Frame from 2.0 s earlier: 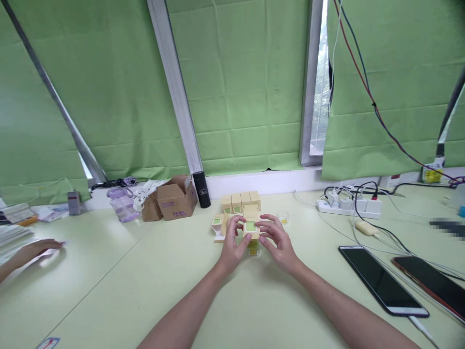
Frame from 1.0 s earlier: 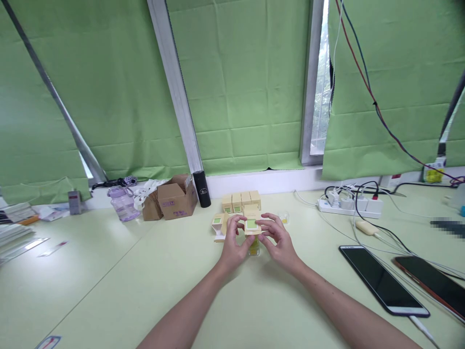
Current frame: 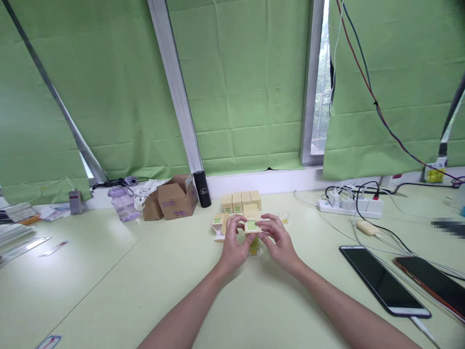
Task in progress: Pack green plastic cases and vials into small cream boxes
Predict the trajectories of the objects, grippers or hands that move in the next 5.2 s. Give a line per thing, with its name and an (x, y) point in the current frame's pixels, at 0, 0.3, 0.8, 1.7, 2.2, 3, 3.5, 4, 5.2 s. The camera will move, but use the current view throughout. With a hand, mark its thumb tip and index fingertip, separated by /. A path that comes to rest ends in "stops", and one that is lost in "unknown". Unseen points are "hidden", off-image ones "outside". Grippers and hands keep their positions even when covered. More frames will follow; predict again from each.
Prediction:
small cream cardboard box: (252, 223) (251, 219) (248, 216) (239, 222) (250, 239) (251, 241) (252, 242) (256, 246) (257, 249)
green plastic case with clear lid: (254, 247) (254, 247) (254, 247) (256, 242) (266, 235) (266, 234) (266, 234) (266, 215) (257, 229)
left hand: (253, 232)/(247, 222) (250, 232)/(246, 218) (248, 228)/(241, 214) (239, 227)/(232, 216) (247, 248)/(246, 229) (242, 232)/(243, 221) (238, 240)/(243, 223) (241, 243)/(248, 225) (242, 244)/(249, 225)
right hand: (260, 232)/(256, 225) (259, 235)/(255, 222) (260, 236)/(260, 212) (260, 247)/(255, 237) (269, 241)/(265, 229) (269, 240)/(265, 229) (270, 241)/(265, 229) (269, 219)/(269, 208) (263, 232)/(256, 222)

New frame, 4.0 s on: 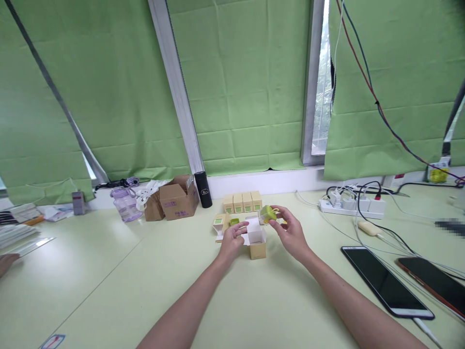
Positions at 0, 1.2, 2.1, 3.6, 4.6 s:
green plastic case with clear lid: (267, 215) (258, 229) (256, 238) (257, 242) (259, 242)
right hand: (270, 219)/(270, 208) (264, 232)/(257, 222) (262, 244)/(257, 235) (264, 233)/(258, 233) (271, 238)/(266, 227)

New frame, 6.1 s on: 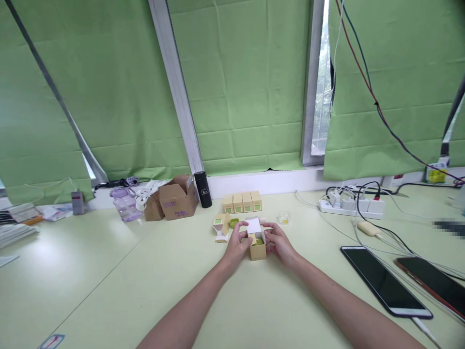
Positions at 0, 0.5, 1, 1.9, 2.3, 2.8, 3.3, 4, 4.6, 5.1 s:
right hand: (263, 234)/(264, 227) (258, 235)/(261, 227) (256, 236)/(260, 228) (258, 235)/(260, 228) (262, 235)/(260, 231) (263, 240)/(262, 240) (263, 241)/(262, 242) (262, 239)/(261, 222) (262, 242)/(259, 225) (270, 234)/(268, 219)

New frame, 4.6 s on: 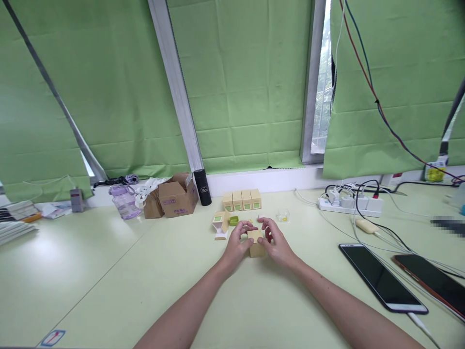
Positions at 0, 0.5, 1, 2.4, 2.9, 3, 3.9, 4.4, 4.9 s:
small cream cardboard box: (256, 244) (257, 241) (259, 237) (259, 235) (269, 199) (271, 200) (267, 200) (264, 197) (264, 196)
left hand: (254, 240)/(253, 228) (250, 233)/(249, 225) (246, 236)/(246, 225) (242, 237)/(245, 231) (243, 238)/(247, 231) (244, 238)/(247, 232) (246, 240)/(250, 234) stops
right hand: (261, 239)/(258, 222) (269, 231)/(267, 216) (268, 236)/(263, 218) (263, 239)/(261, 225) (273, 201)/(271, 193) (275, 201)/(273, 192) (271, 206)/(268, 203) (266, 206)/(267, 201) unknown

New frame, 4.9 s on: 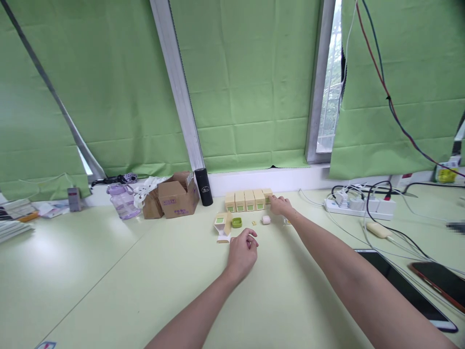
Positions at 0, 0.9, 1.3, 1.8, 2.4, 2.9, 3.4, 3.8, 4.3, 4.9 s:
open green plastic case: (237, 222) (237, 222) (237, 222) (240, 222) (258, 237) (262, 235) (263, 234) (263, 233) (262, 231) (259, 231)
left hand: (252, 247)/(257, 240) (247, 240)/(252, 238) (232, 229)/(238, 225) (233, 225)/(237, 225) (247, 244)/(256, 245) (255, 241)/(254, 226) (258, 239)/(258, 228) (257, 239)/(257, 227) (255, 235)/(255, 229) (253, 231)/(252, 236)

